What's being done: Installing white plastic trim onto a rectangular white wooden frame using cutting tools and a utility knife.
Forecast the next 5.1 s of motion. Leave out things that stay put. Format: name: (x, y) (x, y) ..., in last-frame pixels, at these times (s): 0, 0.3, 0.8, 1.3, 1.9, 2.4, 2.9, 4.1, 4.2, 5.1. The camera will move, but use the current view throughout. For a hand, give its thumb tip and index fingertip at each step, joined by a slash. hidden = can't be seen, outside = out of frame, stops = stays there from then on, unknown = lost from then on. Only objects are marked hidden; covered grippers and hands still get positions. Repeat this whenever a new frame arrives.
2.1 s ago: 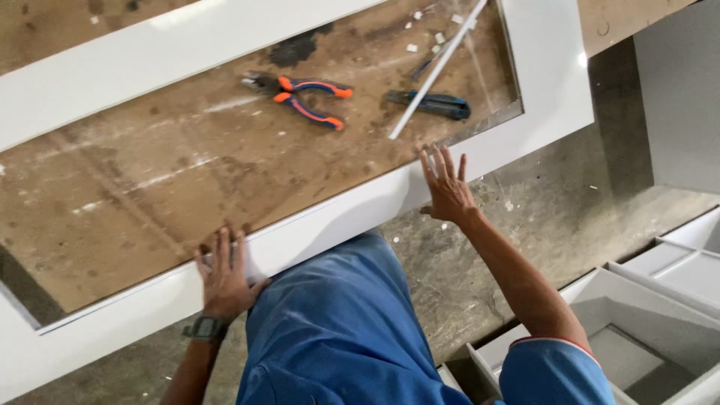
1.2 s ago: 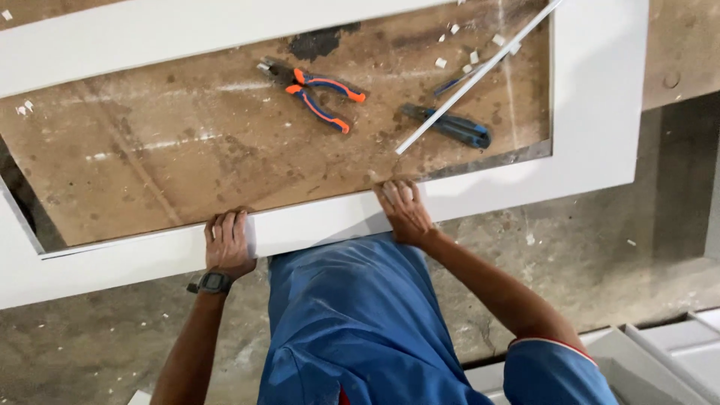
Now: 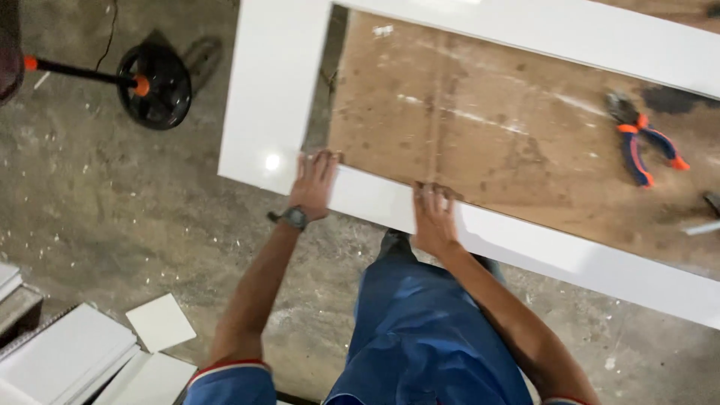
long white plastic trim strip: (512, 222) (497, 209) (479, 205) (452, 209) (429, 196) (421, 201) (436, 199) (453, 208) (448, 204) (439, 205)
left hand: (332, 200)/(330, 157) (314, 216)/(306, 162) (302, 189)/(301, 158) (275, 181)/(289, 170) (270, 181)/(285, 171) (276, 181)/(291, 173) stops
right hand: (413, 233)/(417, 180) (418, 226)/(416, 181) (367, 229)/(372, 178) (287, 162)/(297, 162) (295, 161)/(297, 157) (290, 156)/(295, 152) (294, 157)/(300, 154) (302, 164)/(303, 163) (301, 163)/(305, 163) (296, 159)/(300, 155)

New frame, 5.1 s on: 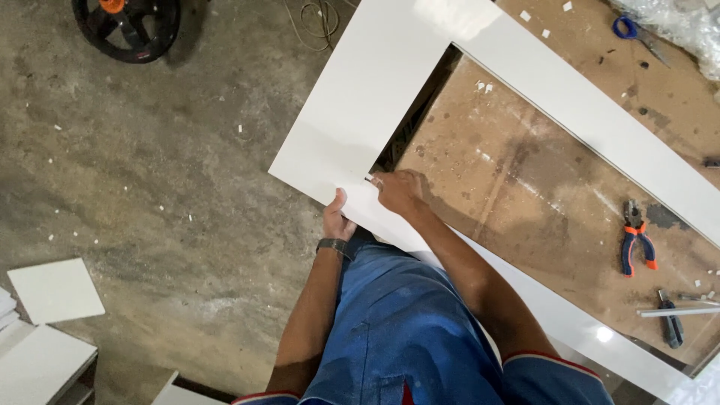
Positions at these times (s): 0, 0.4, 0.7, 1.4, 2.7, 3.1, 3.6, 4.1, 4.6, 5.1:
long white plastic trim strip: (520, 273) (518, 276) (518, 276) (530, 282) (517, 262) (524, 260) (537, 281) (518, 266) (500, 258) (500, 264)
left hand: (338, 190)/(350, 186) (338, 189)/(351, 184) (339, 189)/(354, 185) (346, 217)/(380, 190) (356, 233)/(378, 191) (345, 210)/(368, 175) (360, 162)/(353, 159) (342, 170)/(339, 176) (346, 199)/(348, 193) (354, 195)/(358, 195)
right hand: (374, 181)/(374, 176) (373, 181)/(372, 179) (370, 181)/(375, 177) (396, 257)/(423, 214) (451, 270)/(472, 236) (482, 279)/(506, 249) (442, 258)/(463, 220) (421, 257)/(446, 220) (423, 275)/(438, 231) (405, 227)/(410, 212)

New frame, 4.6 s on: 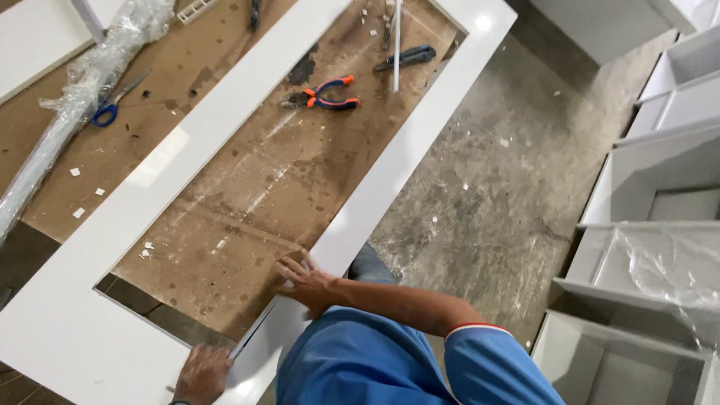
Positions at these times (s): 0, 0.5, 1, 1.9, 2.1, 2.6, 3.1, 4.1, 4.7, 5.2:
long white plastic trim strip: (343, 210) (353, 208) (353, 208) (348, 203) (347, 204) (336, 215) (304, 232) (286, 232) (305, 214) (306, 225)
left hand: (227, 362)/(228, 353) (230, 349)/(233, 343) (244, 339)/(240, 330) (196, 343)/(209, 338) (199, 345)/(218, 332) (201, 341)/(200, 333) (192, 346)/(185, 337) (192, 345)/(184, 348) (200, 349)/(190, 342) (199, 347)/(205, 368)
right hand: (307, 325)/(273, 293) (260, 324)/(249, 314) (265, 324)/(258, 309) (269, 289)/(264, 280) (274, 289)/(271, 283) (275, 269)/(274, 271) (225, 324)/(217, 310) (216, 319)/(204, 318) (205, 324)/(194, 324) (216, 332)/(215, 326)

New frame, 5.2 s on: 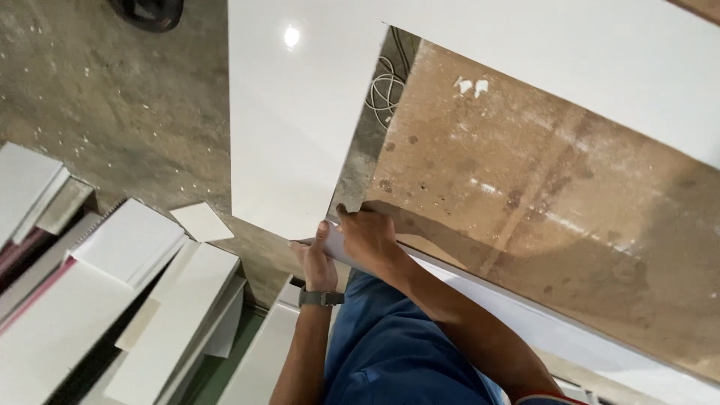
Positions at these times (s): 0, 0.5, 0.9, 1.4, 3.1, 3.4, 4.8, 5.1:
long white plastic trim strip: (529, 306) (525, 309) (526, 316) (553, 307) hidden hidden outside (689, 364)
left hand: (323, 224)/(299, 220) (324, 222)/(289, 222) (320, 226)/(287, 228) (317, 231)/(293, 222) unknown
right hand: (346, 230)/(346, 217) (342, 233)/(339, 218) (334, 231)/(332, 216) (352, 223)/(350, 211) outside (698, 331)/(686, 328) outside outside

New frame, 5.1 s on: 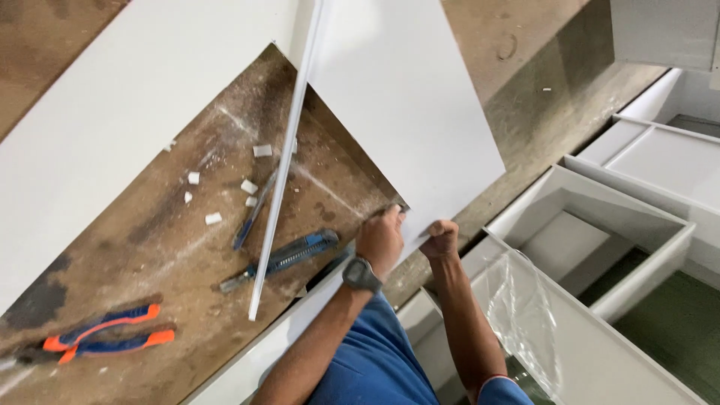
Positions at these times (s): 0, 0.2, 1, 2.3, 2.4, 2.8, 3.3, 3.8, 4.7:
long white plastic trim strip: (202, 388) outside outside (198, 362) (182, 363) (138, 377) (123, 387) (137, 383) outside
left hand: (401, 214)/(398, 209) (398, 221)/(394, 221) (400, 236)/(396, 235) outside outside outside outside/(92, 381) (131, 389)/(131, 371) outside
right hand: (434, 231)/(432, 225) (425, 233)/(421, 224) (466, 199)/(485, 174) (362, 287)/(362, 270) (333, 308)/(328, 290) (225, 339)/(218, 319) (179, 352)/(185, 326) (188, 355)/(171, 336) (286, 264)/(277, 258)

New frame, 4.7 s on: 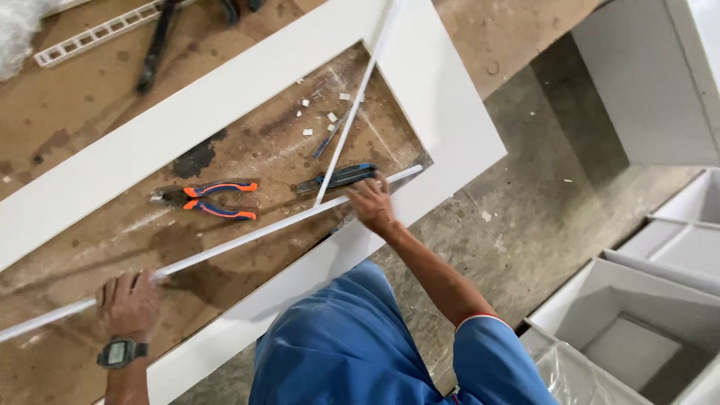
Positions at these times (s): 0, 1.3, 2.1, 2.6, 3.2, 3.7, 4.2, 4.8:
long white plastic trim strip: (197, 259) (122, 329) (86, 298) (94, 291) (101, 299) (128, 307) (125, 324) (62, 348)
blue and black utility knife: (338, 178) (338, 178) (362, 168) (371, 239) (325, 229) (328, 232) (352, 256) (317, 272)
left hand: (157, 280)/(151, 275) (197, 288)/(188, 269) (254, 234)/(246, 217) (294, 214)/(289, 206) (294, 216)/(292, 211) (294, 221)/(295, 214) (310, 248)/(302, 238) (291, 271)/(284, 257)
right hand: (354, 193)/(349, 187) (243, 250)/(232, 241) (370, 181)/(372, 156) (358, 238)/(352, 211) (318, 238)/(326, 223) (324, 242)/(328, 223) (346, 262)/(341, 245) (315, 280)/(312, 260)

